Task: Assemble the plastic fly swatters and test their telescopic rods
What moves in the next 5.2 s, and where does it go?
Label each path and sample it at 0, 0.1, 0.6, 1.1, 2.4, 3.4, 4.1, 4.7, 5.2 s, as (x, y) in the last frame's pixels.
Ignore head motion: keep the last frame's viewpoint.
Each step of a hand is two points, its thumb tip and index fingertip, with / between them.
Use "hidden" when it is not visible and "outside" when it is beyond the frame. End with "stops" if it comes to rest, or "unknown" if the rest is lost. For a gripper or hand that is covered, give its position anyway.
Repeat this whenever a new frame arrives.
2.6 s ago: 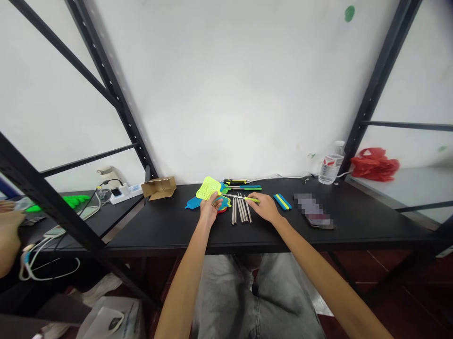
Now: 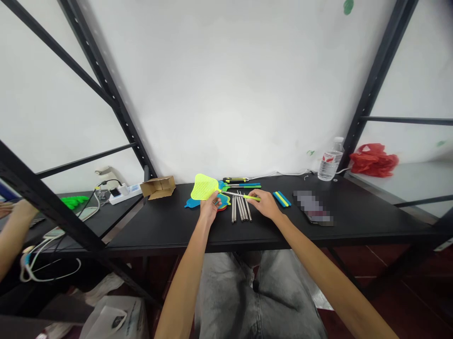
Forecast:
telescopic rod with yellow handle: (242, 196) (242, 196) (242, 195) (237, 195) (238, 194) (239, 194) (236, 192) (238, 185) (240, 187)
left hand: (219, 192)/(217, 190) (219, 192)/(217, 190) (220, 192)/(217, 189) (210, 190)/(211, 190) (213, 190)/(213, 188) (216, 191)/(216, 189) (213, 193)/(210, 198) (222, 207)/(218, 203) (222, 207)/(217, 203)
right hand: (248, 199)/(248, 198) (248, 198)/(248, 198) (249, 197)/(248, 198) (248, 197)/(247, 194) (250, 196)/(249, 197) (252, 195)/(250, 199) (249, 192)/(248, 192) (250, 184)/(249, 184) (251, 185)/(251, 183)

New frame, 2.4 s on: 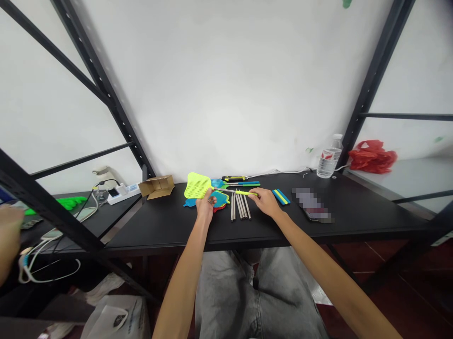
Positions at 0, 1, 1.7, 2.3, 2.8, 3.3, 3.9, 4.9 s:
neon yellow swatter head: (197, 186) (200, 185) (199, 191) (211, 185) stops
metal telescopic rod: (248, 206) (248, 206) (248, 206) (248, 206) (248, 206) (248, 206) (247, 205) (271, 192)
left hand: (211, 188)/(211, 187) (214, 189)/(214, 187) (212, 192)/(209, 197) (221, 205)/(217, 201) stops
right hand: (249, 194)/(248, 195) (251, 193)/(249, 197) (248, 191)/(247, 190) (249, 182)/(248, 182) (250, 183)/(250, 182) (266, 194)/(266, 196) (248, 203)/(252, 205) (273, 204)/(278, 205)

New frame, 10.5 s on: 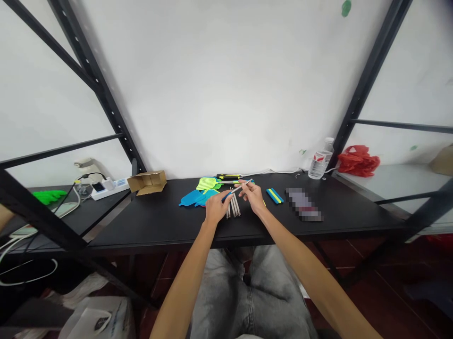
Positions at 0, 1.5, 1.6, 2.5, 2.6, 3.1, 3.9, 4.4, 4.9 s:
metal telescopic rod: (239, 187) (203, 188) (203, 188) (225, 186) stops
blue handle grip: (226, 196) (193, 202) (193, 202) hidden hidden hidden hidden hidden hidden
blue swatter head: (207, 198) hidden (210, 196) (247, 174) (246, 173) (248, 174) (248, 175) (247, 177) (245, 178)
left hand: (232, 195)/(232, 191) (199, 196)/(199, 191) (200, 196)/(199, 191) (215, 195)/(220, 188) (216, 195)/(221, 188) (216, 196)/(221, 188) (219, 195)/(220, 190) (218, 195)/(220, 190) (215, 194)/(218, 191)

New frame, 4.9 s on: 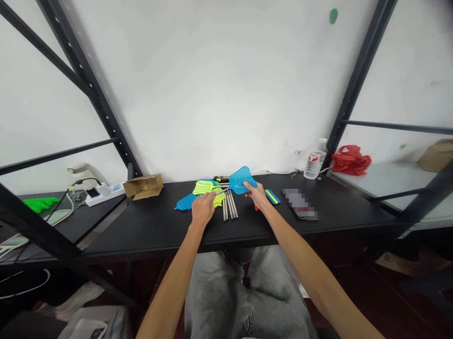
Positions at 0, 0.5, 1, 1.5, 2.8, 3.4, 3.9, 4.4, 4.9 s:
metal telescopic rod: (222, 191) (221, 191) (222, 192) (222, 193) (221, 193) (222, 194) (221, 192) (195, 188) (203, 190)
blue swatter head: (242, 180) (241, 180) (242, 181) (242, 182) (239, 184) (240, 185) (240, 183) (161, 183) (176, 189)
left hand: (213, 197)/(216, 194) (212, 197)/(215, 195) (216, 197)/(218, 194) (216, 197)/(218, 195) (216, 197)/(217, 193) (216, 197)/(217, 196) (215, 195)/(216, 193) (200, 188)/(201, 187) (211, 192)/(212, 192)
right hand: (244, 182)/(244, 185) (242, 184)/(242, 186) (248, 180)/(248, 176) (247, 182)/(246, 185) (243, 183)/(242, 187) (245, 183)/(243, 186) (246, 180)/(242, 183) (235, 191)/(233, 185) (231, 193)/(230, 191)

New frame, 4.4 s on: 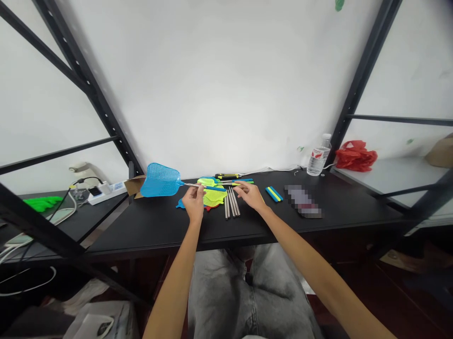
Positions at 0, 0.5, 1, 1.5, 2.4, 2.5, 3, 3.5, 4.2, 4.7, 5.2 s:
metal telescopic rod: (195, 186) (204, 188) (225, 182) stops
blue handle grip: (215, 189) (223, 189) (241, 181) stops
blue swatter head: (161, 181) (176, 187) (206, 184) stops
red handle grip: (256, 202) (256, 202) (256, 202) (256, 202) (242, 191) (240, 195) (240, 192) (234, 199) (239, 195) (241, 189) (240, 194)
metal telescopic rod: (236, 202) (236, 202) (236, 202) (236, 202) (236, 202) (236, 202) (240, 196) (221, 197) (220, 194) (215, 190) (215, 191)
left hand: (201, 186)/(202, 185) (212, 190)/(213, 190) (215, 199)/(215, 202) (216, 201)/(214, 201) (217, 200)/(216, 200) (217, 200)/(216, 200) (216, 198)/(216, 198) (217, 194)/(218, 195) (214, 195)/(212, 190) (201, 190)/(198, 191) (199, 191)/(197, 191)
right hand: (236, 188)/(234, 182) (233, 191)/(231, 188) (249, 179)/(247, 178) (244, 179)/(243, 177) (242, 195)/(243, 193) (238, 198)/(241, 202) (240, 193)/(243, 199) (228, 200)/(229, 204) (233, 196)/(239, 203) (240, 190)/(236, 189) (237, 195)/(233, 194)

